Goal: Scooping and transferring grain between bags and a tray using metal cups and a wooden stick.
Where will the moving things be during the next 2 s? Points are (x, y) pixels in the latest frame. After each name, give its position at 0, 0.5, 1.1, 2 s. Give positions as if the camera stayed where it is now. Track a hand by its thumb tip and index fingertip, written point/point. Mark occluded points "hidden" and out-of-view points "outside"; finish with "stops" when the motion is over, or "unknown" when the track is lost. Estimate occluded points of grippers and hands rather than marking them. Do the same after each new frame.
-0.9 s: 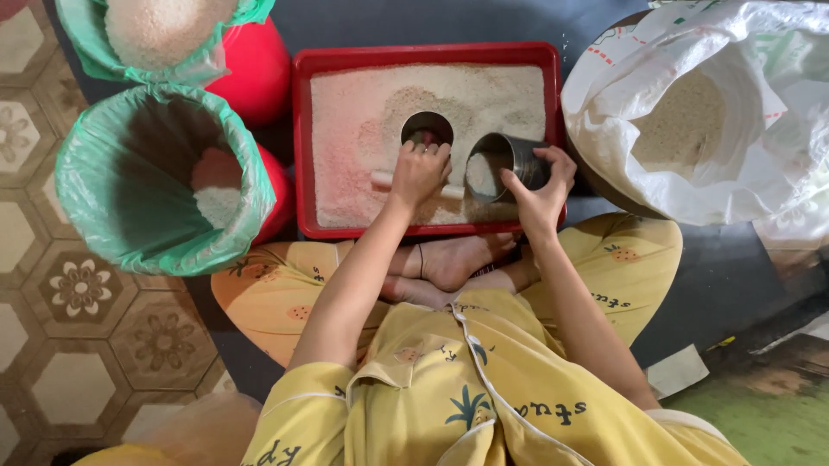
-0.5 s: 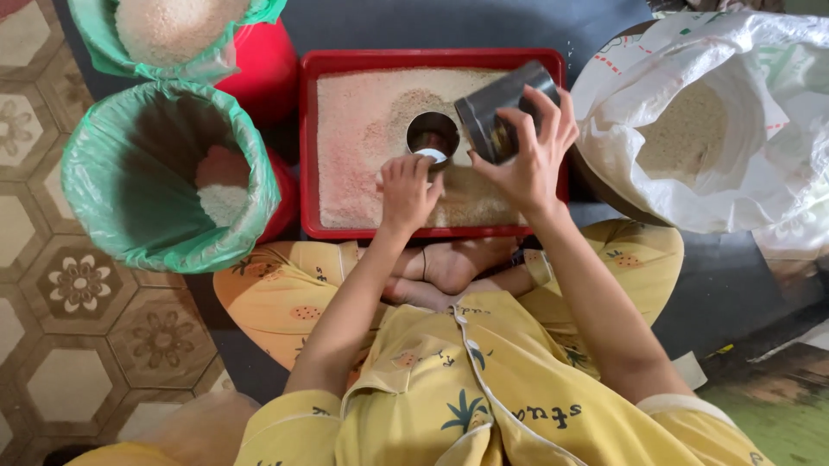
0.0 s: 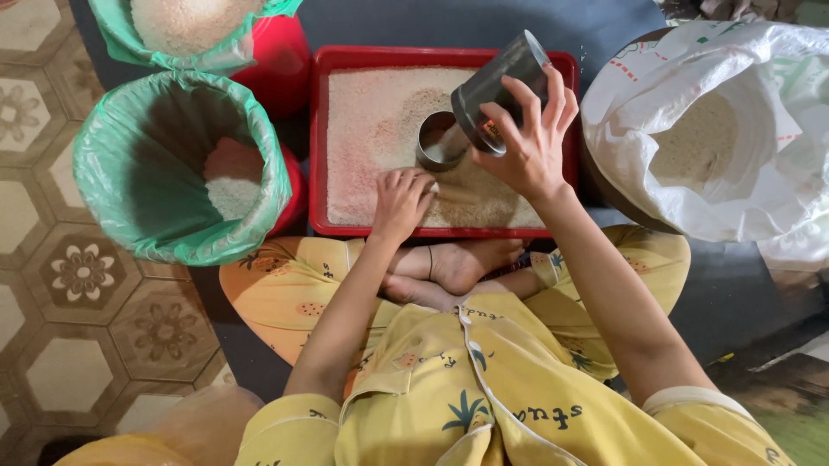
large dark metal cup: (503, 93) (514, 129) (524, 148) (524, 148)
small steel cup: (443, 140) (443, 140) (443, 140) (363, 152)
pale wooden stick: (434, 180) (438, 179) (449, 162) (430, 183)
left hand: (434, 192)/(430, 179) (441, 185)/(441, 166) (448, 166)/(451, 151) (403, 174)/(320, 123)
right hand: (478, 134)/(487, 106) (517, 132)/(551, 125) (547, 208)/(553, 203) (524, 216)/(537, 206)

